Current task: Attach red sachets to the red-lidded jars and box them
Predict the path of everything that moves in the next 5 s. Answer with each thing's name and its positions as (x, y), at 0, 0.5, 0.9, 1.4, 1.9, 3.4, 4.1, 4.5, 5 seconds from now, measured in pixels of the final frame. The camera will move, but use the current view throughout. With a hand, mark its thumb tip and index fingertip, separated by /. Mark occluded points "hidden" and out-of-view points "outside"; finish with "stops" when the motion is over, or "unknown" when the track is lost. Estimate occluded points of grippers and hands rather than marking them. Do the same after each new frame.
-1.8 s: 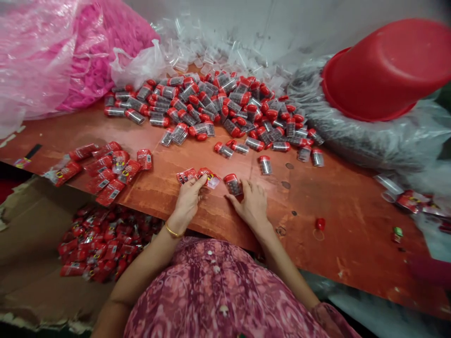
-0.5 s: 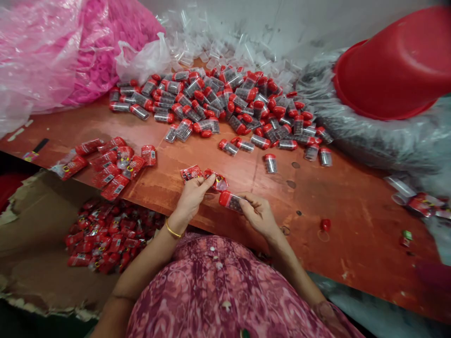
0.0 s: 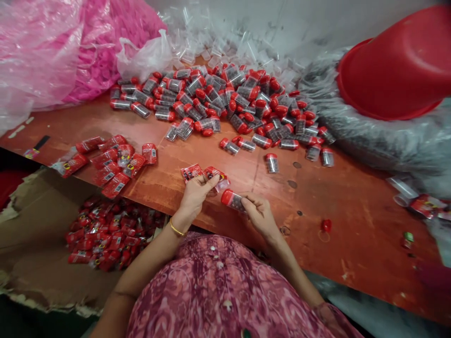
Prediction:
red-lidded clear jar: (233, 200) (231, 202) (232, 196) (232, 189) (232, 187) (219, 183) (199, 182) hidden hidden
red printed sachet: (217, 178) (221, 179) (220, 179) (225, 172) (224, 169) (208, 170) (196, 176) (137, 175) (137, 179)
red-lidded clear jar: (272, 163) (272, 163) (272, 163) (272, 163) (272, 163) (272, 163) (272, 163) (255, 166) (249, 170)
left hand: (223, 176)/(219, 180) (226, 178)/(220, 182) (230, 182)/(224, 180) (231, 187)/(221, 180) (231, 175)/(230, 185) (222, 174)/(220, 177) (201, 182)/(205, 192) (145, 170)/(138, 179) (199, 175)/(201, 174)
right hand: (240, 199)/(232, 204) (238, 202)/(231, 207) (239, 197)/(231, 200) (242, 190)/(235, 192) (239, 188)/(230, 188) (224, 189)/(224, 188) (219, 179)/(222, 176) (252, 171)/(253, 160) (218, 181)/(216, 176)

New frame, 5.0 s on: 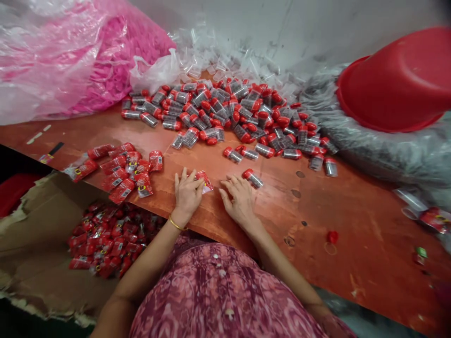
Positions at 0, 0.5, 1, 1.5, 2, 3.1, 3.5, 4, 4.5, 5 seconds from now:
red-lidded clear jar: (252, 178) (252, 178) (252, 178) (247, 176) (241, 193) (235, 202) (234, 197) (220, 191) (209, 188) hidden
red printed sachet: (204, 182) (204, 183) (216, 178) (213, 179) (214, 182) (214, 183) (215, 187) (209, 181) (204, 181) (126, 174)
left hand: (203, 183)/(205, 181) (205, 180)/(207, 180) (219, 178)/(218, 181) (219, 174)/(213, 178) (219, 177)/(215, 182) (223, 182)/(217, 184) (228, 185)/(220, 187) (223, 185)/(216, 186) (215, 189)/(213, 193) (129, 186)/(125, 183)
right hand: (221, 189)/(219, 184) (217, 187)/(214, 184) (223, 179)/(222, 189) (238, 177)/(239, 176) (246, 194)/(244, 194) (238, 199)/(237, 200) (236, 195)/(236, 196) (225, 193)/(223, 195) (211, 190)/(222, 189) (232, 161)/(234, 150)

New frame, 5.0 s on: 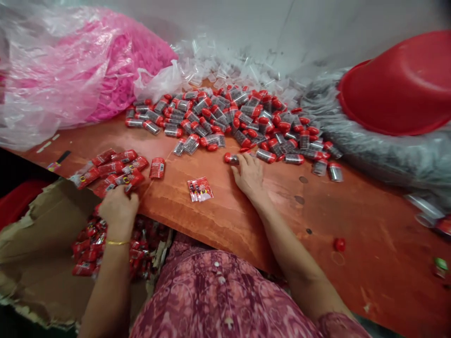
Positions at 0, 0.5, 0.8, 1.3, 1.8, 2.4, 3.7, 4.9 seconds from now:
red-lidded clear jar: (233, 160) (230, 173) (230, 180) (231, 181) (229, 180) (234, 209) (227, 197) (226, 196)
red printed sachet: (200, 190) (200, 190) (205, 186) (213, 185) (208, 188) (219, 195) (215, 180) (220, 180)
left hand: (132, 192)/(128, 189) (201, 192)/(199, 184) (205, 188)/(208, 187) (214, 191)/(214, 193) (211, 183)/(209, 189) (217, 183)/(216, 191) (224, 184)/(220, 186) (229, 192)/(229, 195)
right hand: (233, 167)/(236, 156) (231, 179)/(232, 174) (230, 188)/(230, 180) (221, 187)/(221, 197) (225, 185)/(225, 180) (237, 205)/(241, 222) (235, 191)/(228, 205) (235, 194)/(228, 205)

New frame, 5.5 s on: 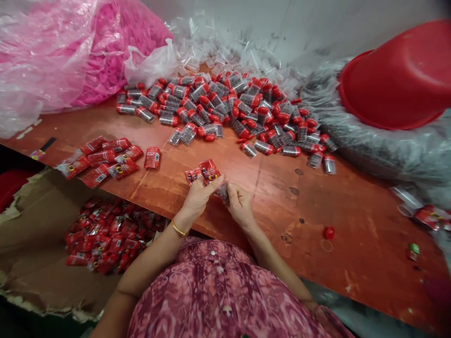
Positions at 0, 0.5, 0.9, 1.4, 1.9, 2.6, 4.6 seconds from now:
red-lidded clear jar: (221, 189) (224, 187) (215, 185) (214, 181) (218, 181) (234, 185) hidden
red printed sachet: (211, 173) (215, 172) (203, 171) (202, 170) (206, 165) (231, 185) (113, 172)
left hand: (227, 178)/(224, 178) (226, 181)/(229, 185) (218, 174)/(219, 176) (214, 174)/(214, 174) (214, 175)/(216, 173) (227, 192)/(228, 182) (127, 172)/(97, 149)
right hand: (229, 185)/(224, 198) (234, 184)/(225, 196) (225, 187)/(219, 184) (217, 187)/(216, 187) (219, 185)/(219, 181) (230, 194)/(226, 193) (175, 104)/(182, 85)

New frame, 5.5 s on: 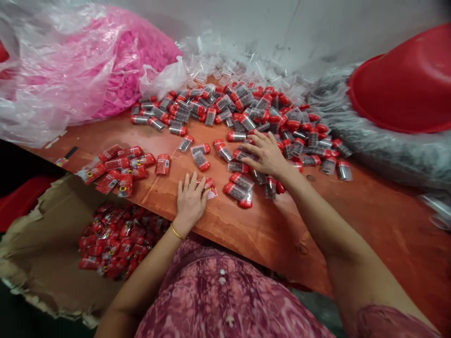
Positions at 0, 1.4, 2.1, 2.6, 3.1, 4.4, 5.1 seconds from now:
red-lidded clear jar: (235, 192) (235, 192) (248, 191) (244, 219) (242, 216) (232, 204) (215, 206)
red printed sachet: (208, 188) (219, 193) (212, 189) (218, 190) (222, 193) (216, 190) (208, 195)
left hand: (206, 190)/(205, 178) (213, 193)/(211, 190) (216, 190)/(211, 194) (221, 191)/(219, 196) (227, 197)/(224, 201) (233, 198)/(228, 197) (224, 210)/(220, 209)
right hand: (239, 160)/(237, 149) (225, 188)/(226, 201) (244, 192)/(247, 183) (243, 216)/(238, 215) (237, 216)/(233, 216) (230, 206)/(226, 202) (211, 211)/(221, 208)

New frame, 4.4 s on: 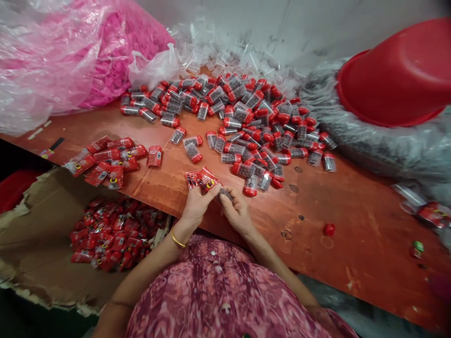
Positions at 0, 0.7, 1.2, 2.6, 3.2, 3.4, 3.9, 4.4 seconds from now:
red-lidded clear jar: (221, 191) (204, 193) hidden hidden hidden hidden hidden hidden
red-lidded clear jar: (242, 170) (242, 170) (235, 173) (231, 176) (230, 197) (224, 202) (220, 205) (221, 206)
red printed sachet: hidden hidden (197, 181) (204, 182) (205, 181) (206, 184) stops
left hand: (223, 187)/(219, 187) (215, 198)/(211, 199) (152, 191)/(149, 182) (208, 181)/(205, 185) (203, 174)/(202, 181) (207, 178)/(205, 184) (207, 176)/(206, 186) (209, 179)/(208, 187)
right hand: (221, 195)/(218, 192) (203, 200)/(212, 198) (234, 178)/(236, 167) (211, 185)/(207, 193) (232, 195)/(224, 199) (226, 203)/(222, 209) (221, 204)/(215, 208) (223, 206)/(218, 212)

